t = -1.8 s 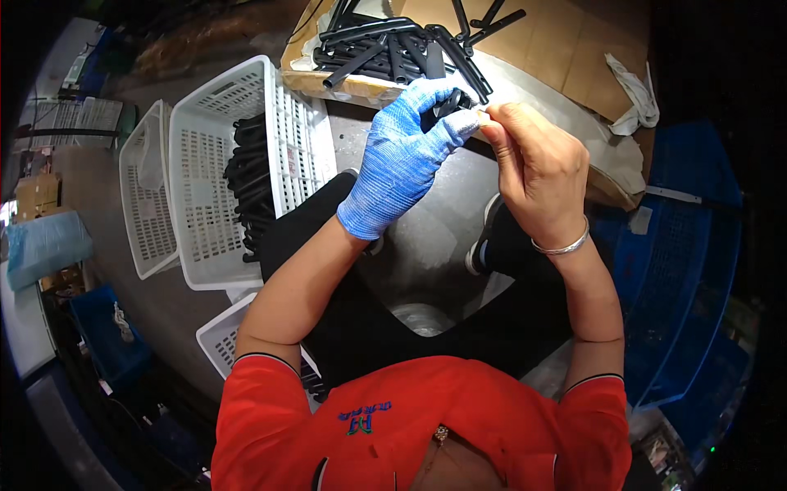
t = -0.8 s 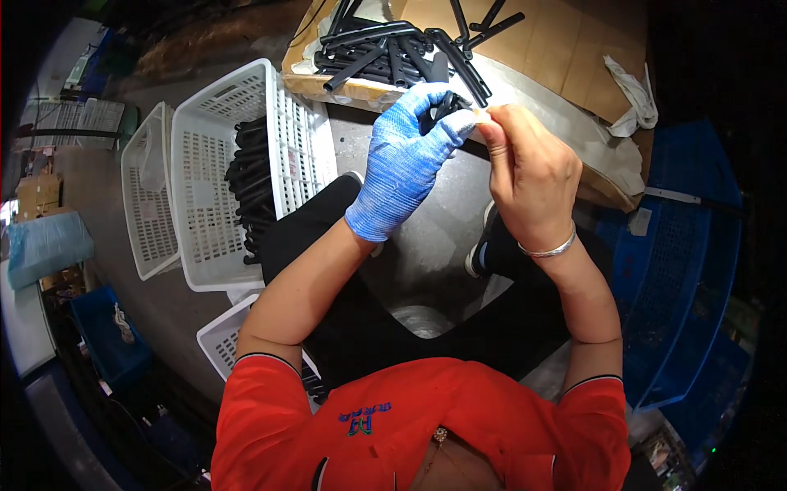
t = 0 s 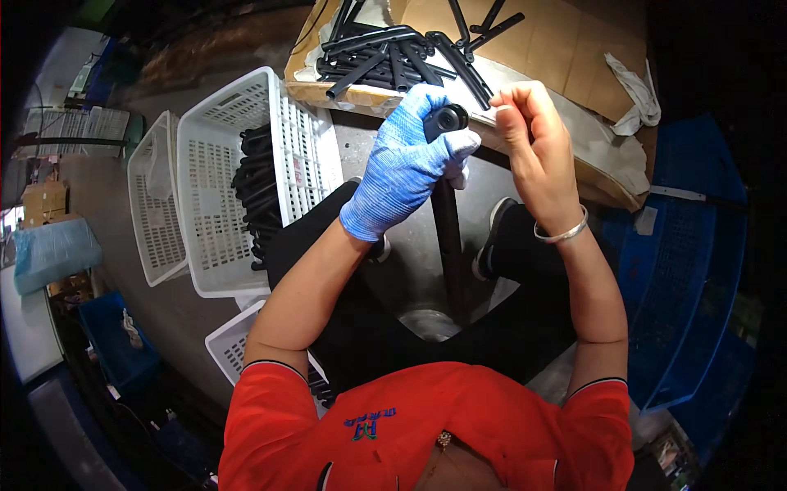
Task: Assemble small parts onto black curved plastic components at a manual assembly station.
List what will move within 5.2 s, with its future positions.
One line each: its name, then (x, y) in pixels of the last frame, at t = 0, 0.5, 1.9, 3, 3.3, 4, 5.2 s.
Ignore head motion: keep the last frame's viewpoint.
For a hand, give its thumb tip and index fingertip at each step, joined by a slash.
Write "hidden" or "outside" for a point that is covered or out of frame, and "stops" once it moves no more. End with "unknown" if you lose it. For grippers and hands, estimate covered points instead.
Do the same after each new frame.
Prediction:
black curved plastic handle: (444, 203) (439, 207) (399, 198) (258, 131) (284, 190) hidden hidden
black curved plastic handle: (459, 64) (459, 64) (459, 64) (459, 64) (459, 64) (490, 39) (491, 68)
red utility knife: (489, 110) (469, 122) hidden (491, 122) (504, 119) (535, 114) (526, 106)
left hand: (469, 133)/(462, 111) (469, 133)/(458, 123) (302, 66)/(365, 81) (221, 110)/(231, 103) (254, 192)/(261, 191) (328, 112)/(342, 87) (504, 151)/(498, 113)
right hand: (499, 100)/(500, 109) (482, 133)/(489, 125) (417, 203)/(410, 189) (475, 123)/(468, 126) (516, 88)/(518, 91) (520, 79)/(505, 84) (487, 97)/(484, 95)

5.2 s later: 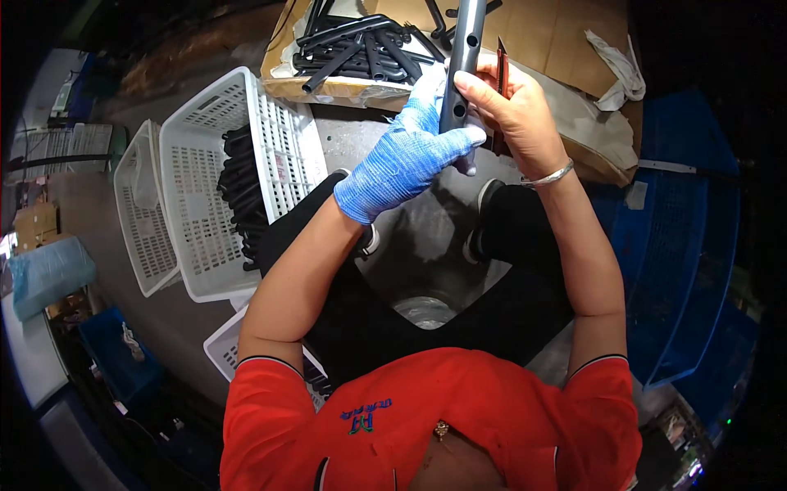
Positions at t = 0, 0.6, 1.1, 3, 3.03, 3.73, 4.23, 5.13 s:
black curved plastic handle: (465, 49) (438, 38) (445, 40) (484, 50) (484, 50) (463, 49) (435, 40) (437, 37)
red utility knife: (502, 83) (453, 101) (452, 101) (511, 84) (511, 84) (495, 92) (448, 87) (449, 89)
left hand: (482, 131)/(473, 93) (454, 112)/(454, 104) (459, 113)/(451, 103) (460, 117)/(481, 115) (463, 118)/(480, 116) (464, 109)/(464, 96) (442, 94)/(443, 78) (434, 122)/(448, 91)
right hand: (460, 78)/(458, 76) (471, 107)/(471, 96) (467, 116)/(468, 101) (480, 71)/(458, 60) (480, 71)/(458, 59) (463, 81)/(445, 63) (468, 101)/(469, 84) (461, 109)/(465, 92)

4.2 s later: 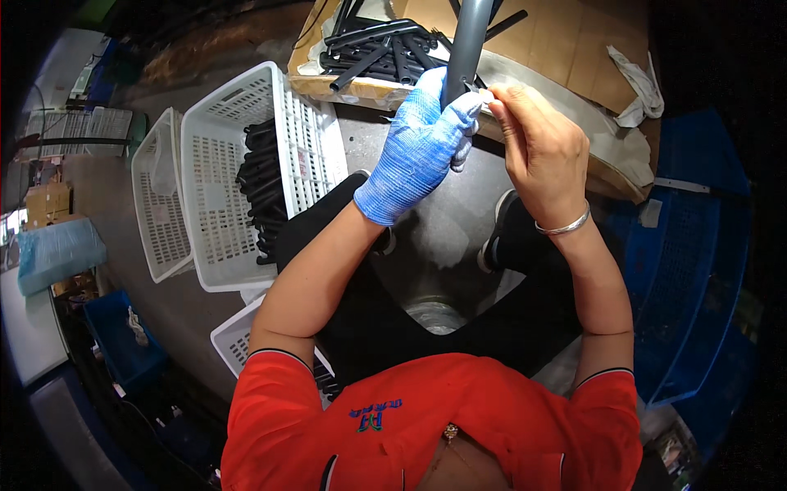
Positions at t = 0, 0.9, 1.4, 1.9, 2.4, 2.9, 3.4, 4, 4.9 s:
black curved plastic handle: (467, 47) (469, 44) (463, 43) (492, 49) (475, 48) (481, 55) (480, 55) (503, 56) (506, 113)
red utility knife: (480, 93) (480, 95) (475, 91) (524, 91) (497, 94) (495, 96) (495, 98) (561, 95) (548, 121)
left hand: (473, 99)/(474, 85) (463, 127)/(479, 97) (471, 100)/(473, 93) (490, 127)/(490, 113) (475, 104)/(477, 98) (478, 110)/(480, 97) (477, 111)/(479, 92) (489, 130)/(484, 113) (505, 144)/(490, 108)
right hand: (498, 108)/(500, 92) (491, 115)/(495, 99) (489, 107)/(494, 93) (496, 87)/(494, 98) (506, 95)/(509, 120) (504, 97)/(515, 125) (504, 97)/(512, 128) (540, 63)/(529, 73) (536, 69)/(503, 66)

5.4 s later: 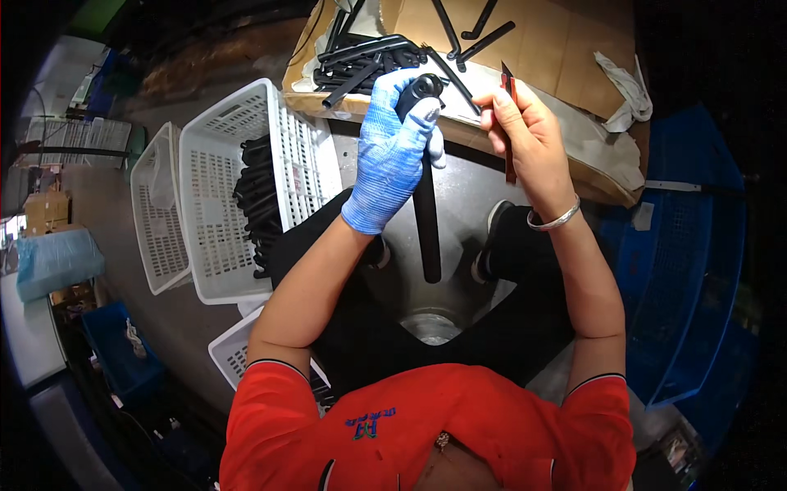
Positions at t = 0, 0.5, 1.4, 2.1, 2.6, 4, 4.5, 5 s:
black curved plastic handle: (423, 184) (424, 210) (414, 216) (452, 128) (434, 114) (430, 98) (422, 89) (424, 92)
red utility knife: (509, 123) (462, 109) hidden (480, 113) (468, 108) (460, 118) stops
left hand: (433, 102)/(424, 78) (448, 110)/(451, 99) (460, 121)/(452, 116) (462, 137)/(463, 113) (451, 122)/(461, 107) (453, 122)/(454, 105) stops
right hand: (497, 92)/(475, 102) (467, 115)/(473, 105) (469, 130)/(474, 117) (468, 125)/(464, 109) (480, 114)/(487, 108) (470, 131)/(477, 123) stops

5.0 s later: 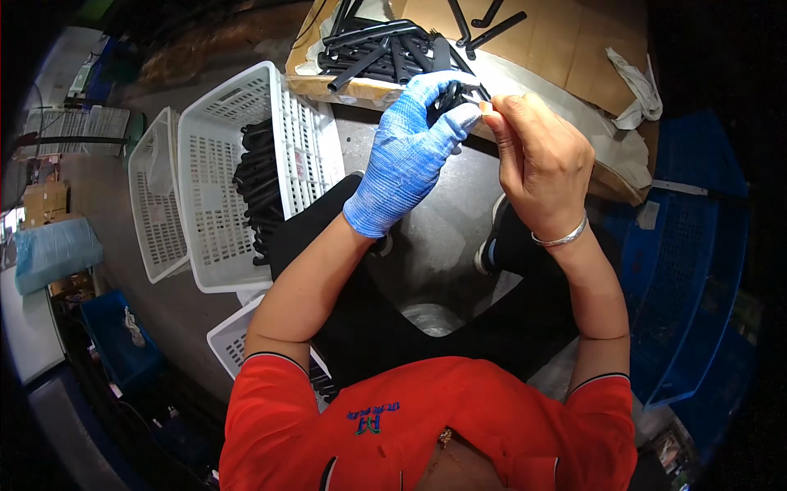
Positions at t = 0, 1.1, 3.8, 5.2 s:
black curved plastic handle: (497, 29) (497, 29) hidden (506, 100)
red utility knife: (482, 106) (478, 105) hidden (541, 78)
left hand: (472, 108)/(471, 87) (473, 112)/(469, 89) (322, 369)/(314, 367) (382, 190)/(395, 173)
right hand: (491, 116)/(501, 109) (489, 120)/(496, 111) (470, 145)/(465, 139) (521, 54)/(499, 49)

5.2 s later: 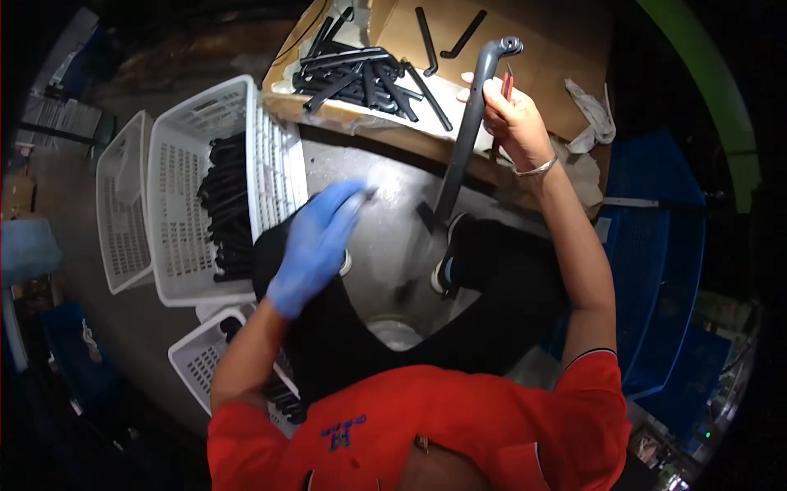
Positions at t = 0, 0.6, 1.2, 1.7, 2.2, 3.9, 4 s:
black curved plastic handle: (470, 126) (448, 119) (415, 83) (410, 81) (411, 83) stops
red utility knife: (502, 108) (474, 133) (448, 129) (424, 126) (421, 127) (438, 131) (456, 132)
left hand: (357, 203)/(368, 189) (434, 146)/(450, 151) (426, 133)/(426, 129) (423, 129)/(421, 120) (422, 130)/(420, 123) (420, 134)/(421, 123) (422, 138)/(422, 121)
right hand: (486, 86)/(466, 81) (462, 105)/(442, 109) (461, 118)/(455, 105) (447, 143)/(438, 128) (444, 144)/(435, 126) (441, 135)/(439, 118) (441, 131)/(440, 116)

